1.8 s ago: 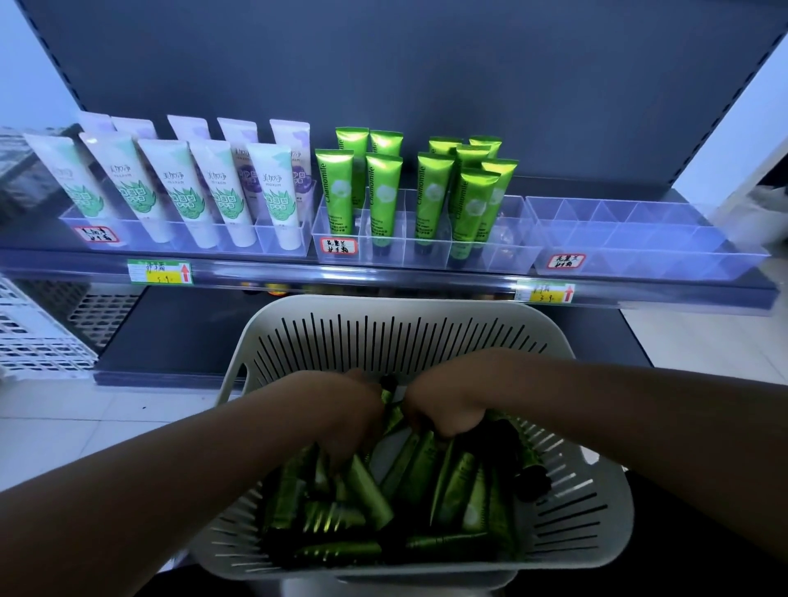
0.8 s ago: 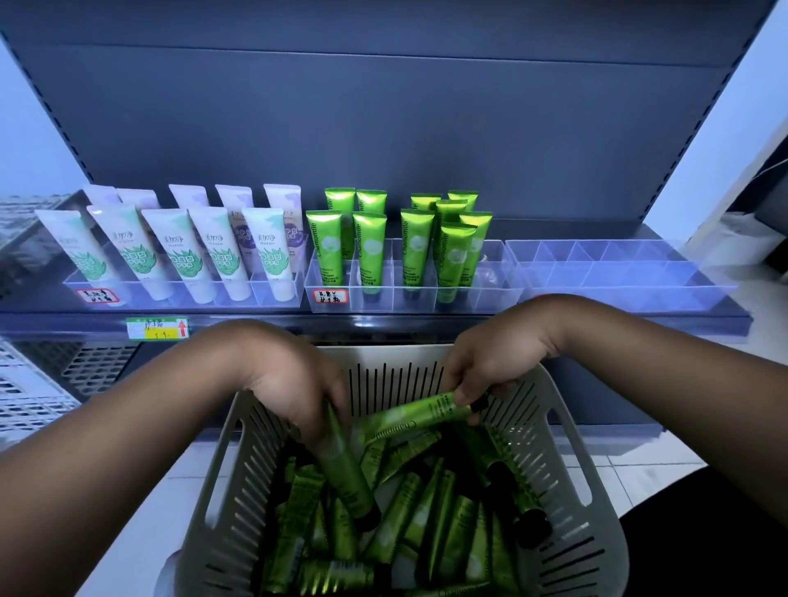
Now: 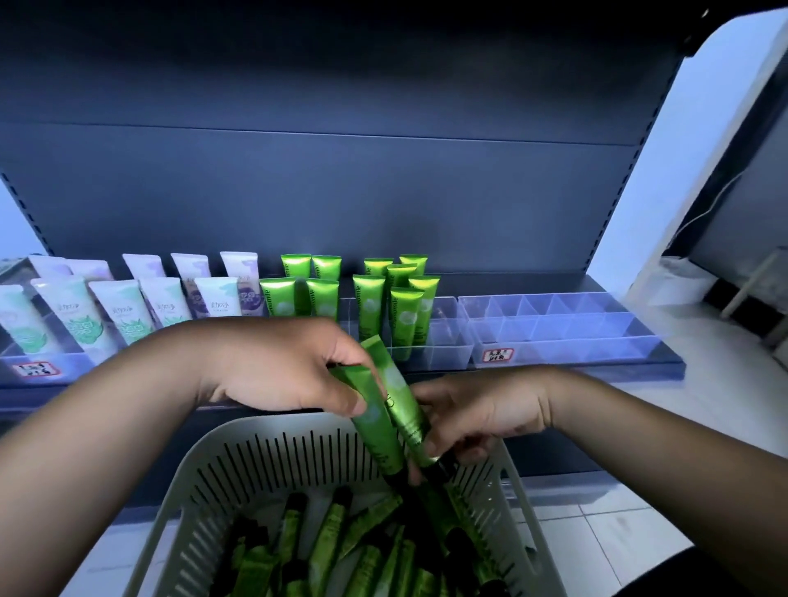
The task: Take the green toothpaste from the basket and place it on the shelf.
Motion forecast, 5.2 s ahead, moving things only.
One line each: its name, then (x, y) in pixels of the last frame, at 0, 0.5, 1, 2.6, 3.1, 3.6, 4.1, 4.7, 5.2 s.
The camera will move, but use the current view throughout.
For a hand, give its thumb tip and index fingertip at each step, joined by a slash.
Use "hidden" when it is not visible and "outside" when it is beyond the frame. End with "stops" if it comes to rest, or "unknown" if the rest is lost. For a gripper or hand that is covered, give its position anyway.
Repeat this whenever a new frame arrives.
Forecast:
green toothpaste tube: (376, 421) (459, 292) (461, 270) hidden (443, 284) (443, 284) (443, 284) (443, 284) hidden
green toothpaste tube: (404, 404) (521, 234) (477, 245) hidden (455, 274) stops
green toothpaste tube: hidden hidden hidden hidden hidden hidden hidden (325, 502) (447, 373)
green toothpaste tube: hidden hidden hidden hidden hidden hidden (350, 508) (423, 345) (505, 264)
left hand: (371, 408)/(379, 402) (466, 257)/(454, 265) (468, 237)/(466, 243) (386, 374)/(394, 374) unknown
right hand: (422, 448)/(392, 431) (511, 238)/(517, 231) (471, 238)/(484, 248) (427, 341)/(430, 346) (353, 543)/(337, 537) (337, 531)/(324, 522) (367, 533)/(369, 491) (402, 327)/(435, 333) (498, 231)/(512, 250)

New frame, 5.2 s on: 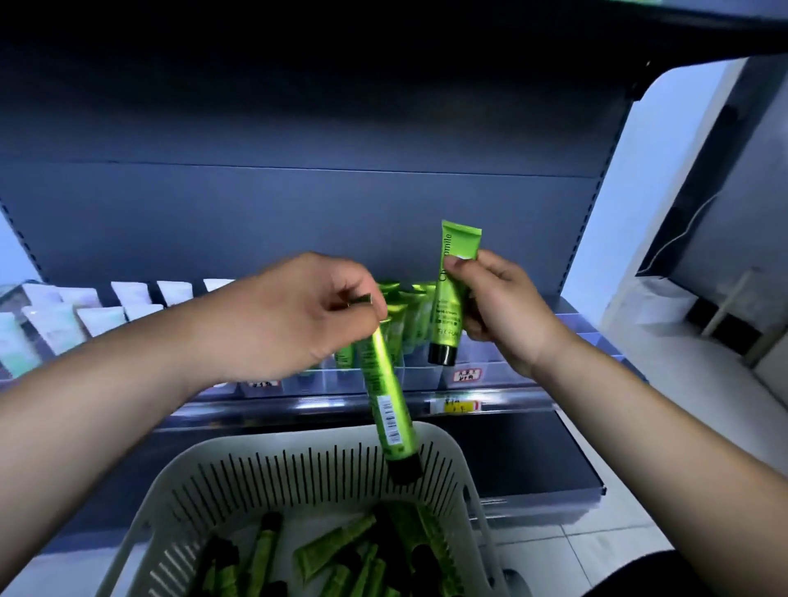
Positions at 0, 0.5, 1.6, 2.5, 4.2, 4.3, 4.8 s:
green toothpaste tube: (387, 394) (387, 368) (421, 335) stops
green toothpaste tube: (452, 293) (462, 309) (437, 324) (437, 330) (431, 315) stops
green toothpaste tube: hidden hidden hidden hidden outside outside (340, 490)
green toothpaste tube: hidden hidden hidden hidden (315, 555) (320, 531) (387, 377)
left hand: (385, 309)/(383, 322) (391, 319)/(428, 312) (427, 310)/(433, 310) (425, 309)/(438, 305) outside/(249, 593) outside/(247, 572) (290, 507)/(302, 477)
right hand: (446, 263)/(456, 281) (455, 275)/(463, 295) (433, 308)/(443, 320) (442, 299)/(433, 305) (347, 553)/(339, 541) (344, 546)/(337, 523) (393, 393)/(396, 376)

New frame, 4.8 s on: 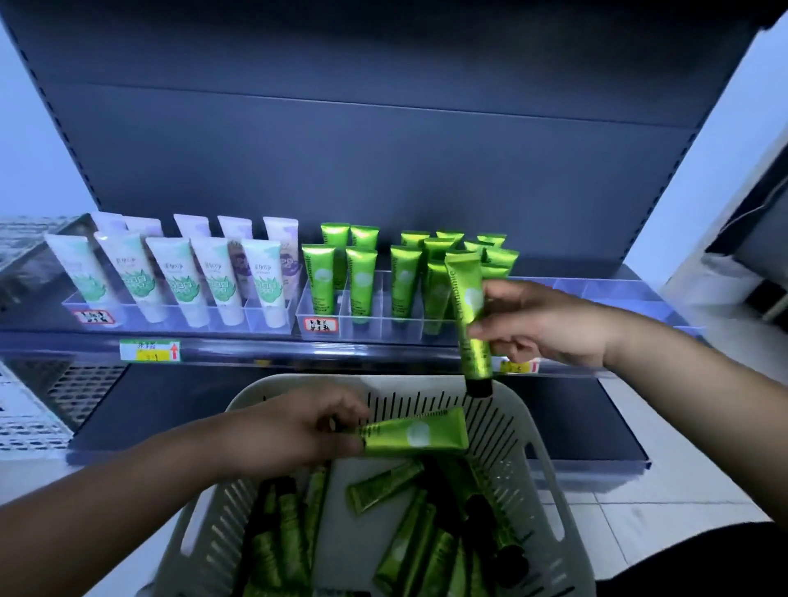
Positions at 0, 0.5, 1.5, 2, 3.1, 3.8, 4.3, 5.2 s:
green toothpaste tube: (406, 433) (547, 305) (549, 236) (532, 267) (521, 265) stops
green toothpaste tube: (470, 322) (583, 229) (552, 236) (538, 251) (534, 244) stops
green toothpaste tube: hidden hidden hidden hidden hidden (310, 505) (311, 516) (364, 466)
green toothpaste tube: (384, 485) (384, 485) (384, 485) (384, 485) (384, 485) (380, 486) (384, 491) (434, 400)
left hand: (360, 443)/(371, 417) (557, 343)/(544, 335) (557, 216)/(561, 204) (541, 240)/(543, 240) (477, 260)/(472, 267) (289, 484)/(303, 465) (277, 503)/(293, 478) (322, 469)/(322, 462)
right hand: (471, 341)/(474, 325) (589, 202)/(588, 217) (555, 219)/(557, 220) (538, 238)/(537, 241) (526, 181)/(525, 193) (372, 481)/(361, 459) (383, 492)/(377, 474) (416, 362)/(445, 381)

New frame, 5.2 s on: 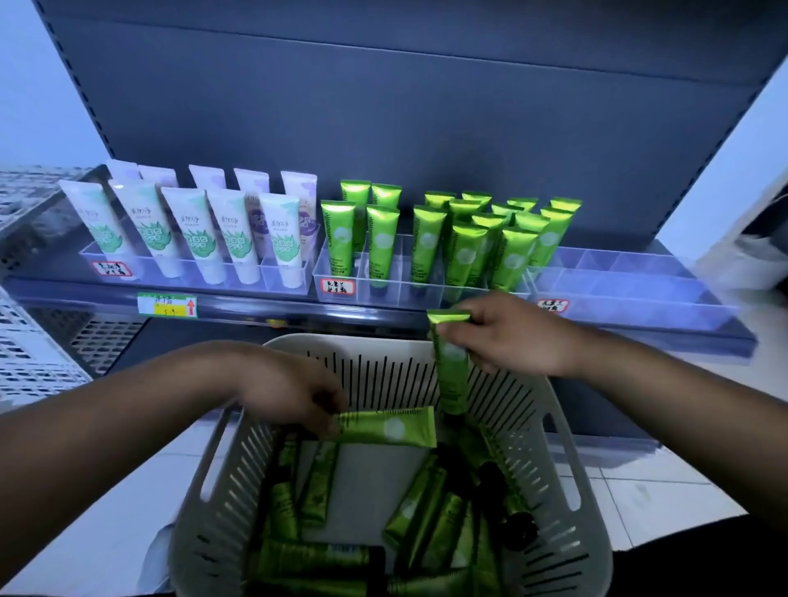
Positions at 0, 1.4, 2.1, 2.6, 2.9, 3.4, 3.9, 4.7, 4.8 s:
green toothpaste tube: (379, 427) (589, 231) (584, 252) (559, 265) stops
green toothpaste tube: (452, 367) (637, 226) (600, 235) (583, 255) (582, 255) (584, 256) (584, 244) stops
left hand: (338, 428)/(337, 421) (619, 210)/(606, 211) (602, 218)/(598, 218) (577, 243)/(576, 230) (583, 228)/(576, 232) (589, 219)/(587, 219) (461, 313)/(466, 311) (423, 532)/(392, 529) (432, 530)/(399, 527)
right hand: (437, 327)/(466, 348) (637, 182)/(642, 205) (596, 215)/(595, 220) (581, 222)/(580, 225) (580, 224)/(578, 224) (587, 228)/(580, 226) (611, 186)/(594, 186) (454, 446)/(463, 438) (458, 441)/(460, 434)

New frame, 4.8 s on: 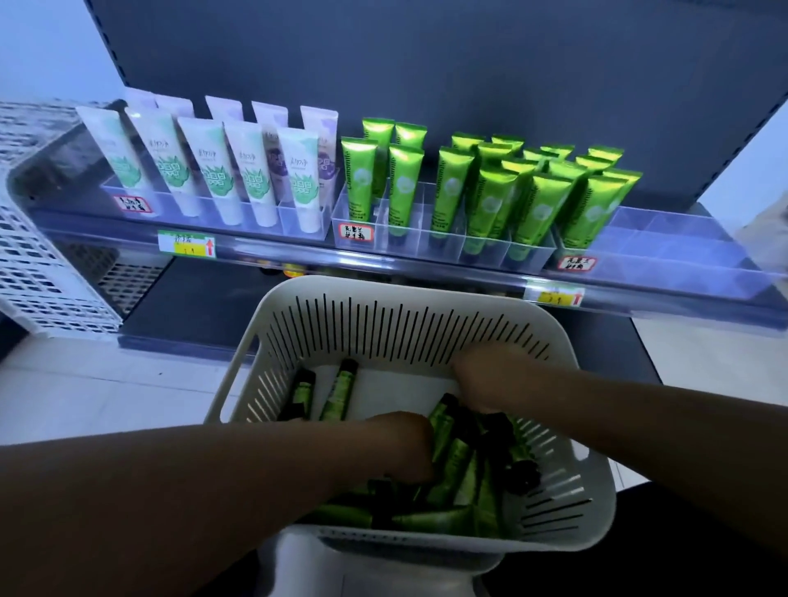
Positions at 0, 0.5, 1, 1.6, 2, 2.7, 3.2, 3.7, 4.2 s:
green toothpaste tube: (437, 428) (436, 428) (409, 412) (446, 303) (482, 282) (700, 147) (654, 176) (631, 199) (636, 196)
green toothpaste tube: hidden hidden (497, 336) (534, 241) (576, 207) (730, 115) (668, 131) hidden hidden
left hand: (438, 471)/(406, 465) (441, 456)/(416, 446) (407, 411)/(385, 412) (428, 292)/(433, 287) (493, 234)/(497, 247) (727, 102)/(712, 105) (676, 140)/(674, 131) (649, 168)/(647, 166) (654, 152)/(649, 160)
right hand: (468, 392)/(471, 385) (472, 392)/(486, 392) (510, 338)/(531, 334) (541, 200)/(520, 228) (598, 164)/(563, 177) outside/(781, 65) (681, 124)/(674, 124) (645, 167)/(638, 162) (651, 161)/(657, 171)

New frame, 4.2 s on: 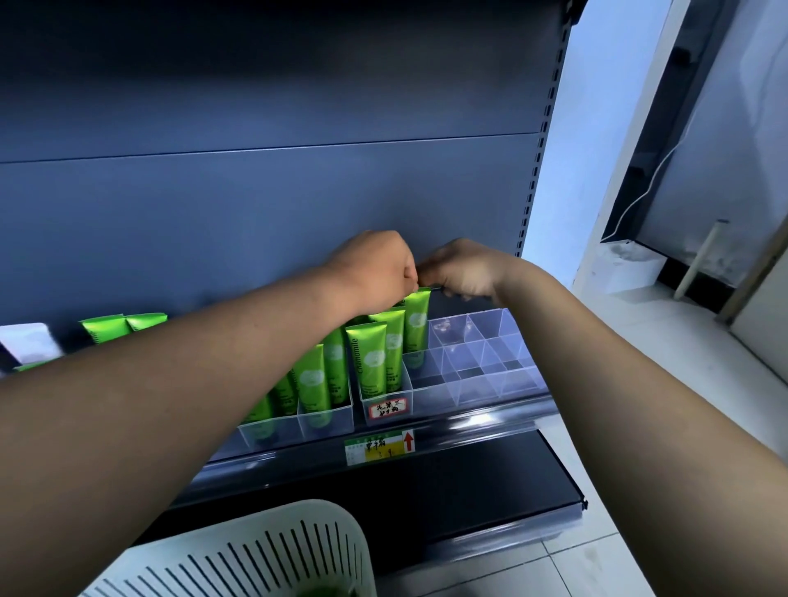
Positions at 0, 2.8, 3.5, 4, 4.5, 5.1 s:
green toothpaste tube: hidden outside outside (135, 590) (274, 352) (422, 296)
green toothpaste tube: hidden outside (208, 539) (418, 339) (464, 290) (456, 265)
left hand: (410, 280)/(412, 286) outside outside outside/(221, 551) (361, 326)/(367, 334) (425, 271)/(409, 288)
right hand: (418, 284)/(429, 290) outside (201, 495)/(249, 503) (429, 290)/(436, 317) (466, 233)/(509, 277) (446, 222)/(473, 231)

